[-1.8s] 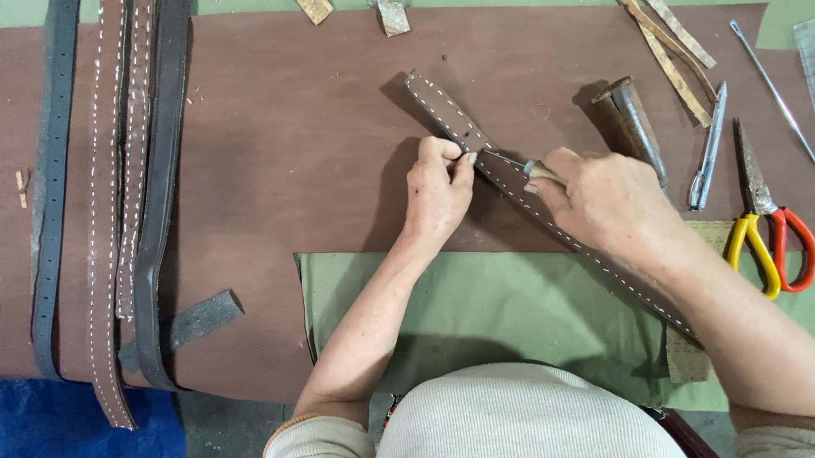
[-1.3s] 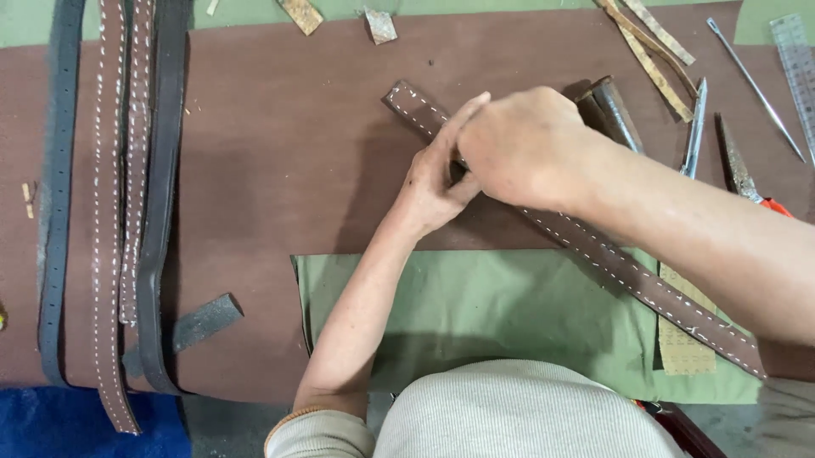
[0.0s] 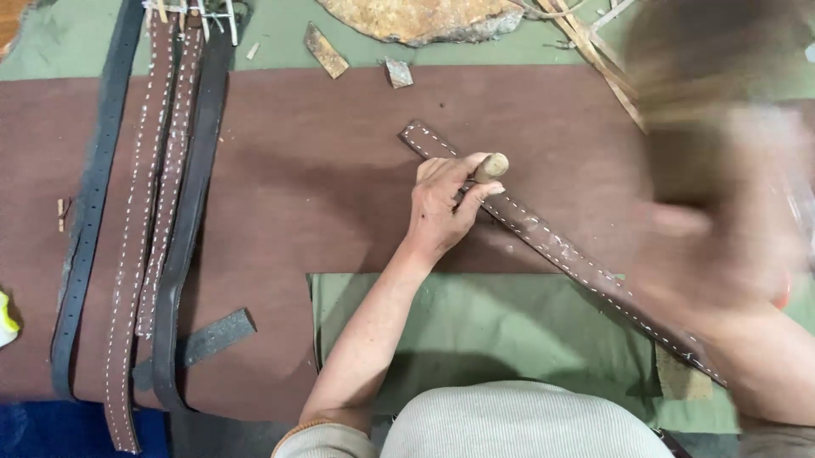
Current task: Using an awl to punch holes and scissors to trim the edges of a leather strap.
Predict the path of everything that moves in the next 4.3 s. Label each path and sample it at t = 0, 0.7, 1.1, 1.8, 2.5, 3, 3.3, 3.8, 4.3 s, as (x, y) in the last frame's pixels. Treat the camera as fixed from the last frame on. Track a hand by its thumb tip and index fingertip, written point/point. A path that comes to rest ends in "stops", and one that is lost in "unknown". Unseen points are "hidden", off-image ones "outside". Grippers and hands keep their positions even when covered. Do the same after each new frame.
brown leather strap with white stitching: (586, 271) (586, 273) (488, 191) (516, 213) (622, 288) (620, 283) (619, 283) (573, 267) (595, 274)
awl with wooden handle: (490, 169) (479, 167) (483, 189) (522, 217) (524, 227) (521, 222) (521, 220) (519, 199) (478, 164)
heavy dark metal chisel: (688, 146) (605, 149) (617, 178) stops
left hand: (495, 184)/(486, 175) (491, 187)/(480, 167) (476, 183)/(475, 167) (467, 174)/(471, 168) (466, 176)/(469, 169) (466, 174)/(469, 169) (466, 174)/(468, 169) (465, 171)/(466, 171) (463, 182)/(465, 159)
right hand: (627, 199)/(662, 115) (597, 167)/(614, 124) (508, 215)/(500, 188) (530, 236)/(532, 221) (534, 239)/(536, 221) (531, 235)/(533, 219) (532, 234)/(530, 217) (534, 210)/(517, 196) (514, 154)/(502, 172)

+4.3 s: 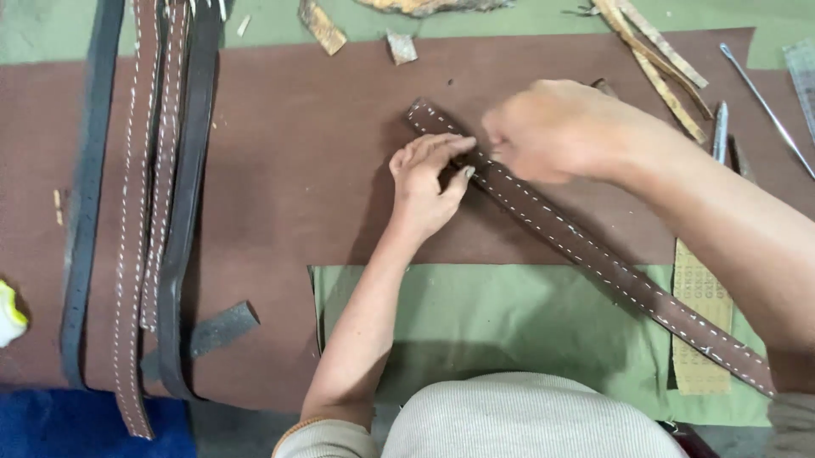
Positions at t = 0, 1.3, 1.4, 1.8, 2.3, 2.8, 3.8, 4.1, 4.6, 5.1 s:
brown leather strap with white stitching: (609, 270) (622, 290) (609, 279) (606, 281) (447, 134) (635, 281) (638, 272) (634, 272) (632, 269) (648, 273)
awl with wooden handle: (484, 153) (481, 170) (480, 172) (469, 162) (498, 191) (523, 216) (531, 214) (530, 211) (521, 214) (527, 204)
heavy dark metal chisel: (604, 89) (522, 174) (565, 147) (672, 134) (657, 171) stops
left hand: (468, 170)/(470, 145) (488, 184)/(488, 175) (496, 185)/(485, 176) (489, 177)/(483, 154) (494, 191)/(493, 166) (466, 163)/(449, 158) (477, 167)/(478, 175) (481, 170)/(478, 171) (478, 167)/(480, 160) (473, 169)/(477, 165)
right hand: (524, 142)/(510, 161) (552, 220)/(537, 155) (591, 214)/(568, 150) (662, 160)/(692, 104) (495, 215)/(481, 179) (534, 228)/(534, 211) (544, 209)/(542, 223) (525, 230)/(529, 201) (531, 209)/(530, 220) (537, 201)/(530, 210)

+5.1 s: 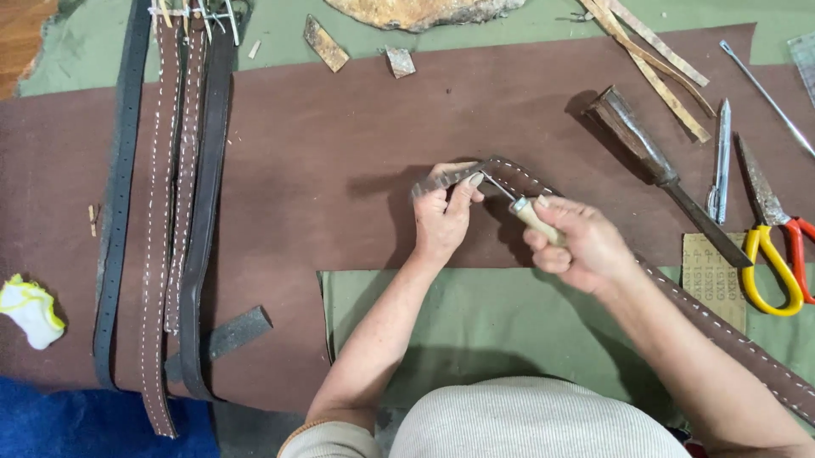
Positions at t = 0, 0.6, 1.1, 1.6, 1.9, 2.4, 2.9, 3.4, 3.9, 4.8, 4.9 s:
brown leather strap with white stitching: (647, 277) (620, 275) (627, 283) (621, 284) (619, 285) (617, 279) (602, 268) (602, 287) (587, 281) (581, 274) (581, 274)
awl with wooden handle: (525, 210) (512, 226) (524, 219) (522, 229) (520, 226) (513, 278) (564, 209) stops
scissors with red and yellow handles: (772, 216) (772, 216) (772, 216) (772, 216) (772, 216) (772, 216) (772, 216) (769, 216) (663, 323) (505, 314) (504, 313)
left hand: (473, 177)/(476, 173) (467, 172)/(468, 189) (466, 167)/(470, 189) (465, 170)/(470, 185) (477, 185)/(476, 180) (467, 178)/(463, 174) (457, 178)/(456, 183) (460, 178)/(461, 188) (441, 203)/(432, 224) (443, 213)/(445, 223) (444, 213)/(445, 224)
right hand: (535, 208)/(529, 216) (511, 243)/(520, 215) (523, 238)/(529, 211) (521, 242)/(522, 229) (510, 238)/(524, 215) (524, 259)/(502, 288) (630, 228)/(643, 215) (773, 265)/(794, 229) (643, 366)/(642, 304) (525, 316)/(485, 325) (524, 314)/(484, 323)

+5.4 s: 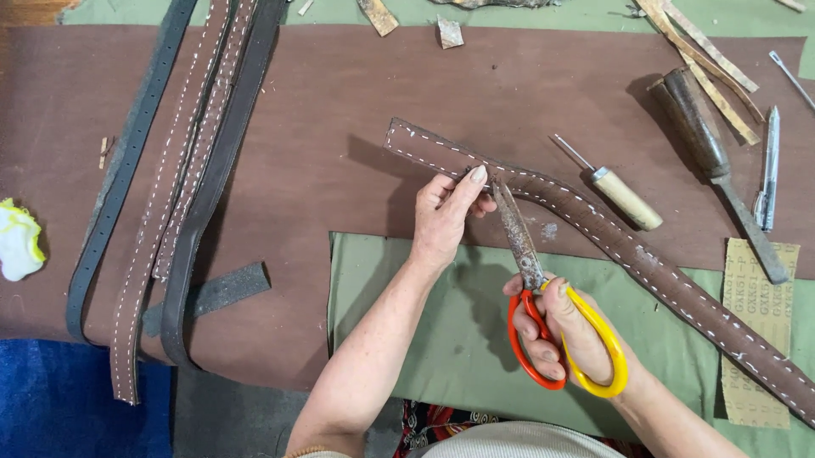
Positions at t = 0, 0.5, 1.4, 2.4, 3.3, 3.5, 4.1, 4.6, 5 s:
brown leather strap with white stitching: (624, 247) (626, 249) (628, 250) (623, 246) (629, 255) (630, 248) (626, 251) (603, 237) (598, 223)
scissors with red and yellow handles: (534, 279) (531, 275) (538, 272) (535, 266) (534, 258) (544, 258) (530, 242) (514, 234) (511, 255)
left hand: (481, 173)/(484, 184) (482, 173)/(488, 181) (485, 176)/(487, 188) (479, 170)/(482, 184) (480, 169)/(485, 182) (477, 163)/(485, 188) (473, 162)/(481, 177) (455, 147)/(453, 179) (459, 152)/(453, 183)
right hand: (556, 279)/(506, 296) (547, 273)/(505, 293) (548, 266)/(514, 295) (540, 260)/(528, 307) (542, 256)/(512, 287) (548, 255)/(522, 291) (545, 218)/(519, 282) (527, 219)/(515, 294) (510, 269)/(498, 282)

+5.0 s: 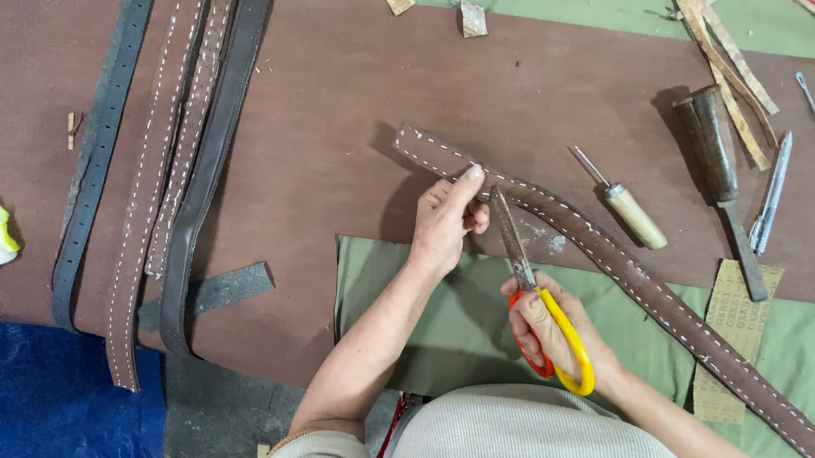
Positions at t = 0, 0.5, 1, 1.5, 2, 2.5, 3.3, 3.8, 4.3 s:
brown leather strap with white stitching: (618, 262) (626, 273) (623, 267) (624, 263) (626, 255) (629, 254) (635, 259) (633, 253) (637, 248)
scissors with red and yellow handles: (526, 280) (533, 297) (535, 297) (536, 296) (529, 289) (533, 282) (540, 290) (526, 295) (525, 298)
left hand: (481, 170)/(471, 201) (493, 180)/(489, 212) (491, 182)/(497, 203) (492, 183)/(500, 209) (489, 183)/(491, 222) (492, 186)/(493, 224) (498, 193)/(505, 216) (490, 188)/(502, 220) (493, 196)/(499, 227)
right hand: (524, 292)/(506, 298) (551, 302)/(509, 317) (556, 302)/(509, 314) (560, 299)/(510, 314) (545, 293)/(507, 313) (533, 290)/(513, 312) (521, 300)/(542, 328) (506, 303)/(510, 311) (508, 307)/(511, 321)

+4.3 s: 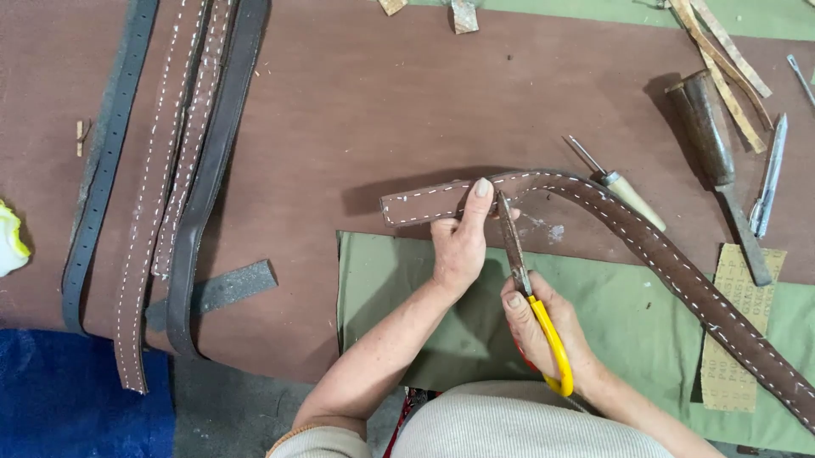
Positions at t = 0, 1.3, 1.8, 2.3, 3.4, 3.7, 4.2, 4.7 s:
brown leather strap with white stitching: (630, 228) (637, 217) (645, 215) (631, 220) outside outside outside outside
scissors with red and yellow handles: (523, 285) (526, 287) (524, 288) (528, 295) (621, 323) (624, 318) (623, 327) (668, 346)
left hand: (487, 183)/(495, 214) (481, 188)/(518, 211) (477, 182)/(496, 211) (478, 187)/(504, 221) (652, 235)/(632, 254) (677, 252)/(663, 237) (664, 262)/(644, 244) (667, 271)/(687, 232)
right hand: (506, 294)/(511, 310) (504, 301)/(518, 313) (504, 298)/(509, 303) (513, 319)/(510, 295) (625, 363)/(585, 321) (608, 346)/(597, 316) (604, 352)/(601, 346) (727, 402)/(626, 373)

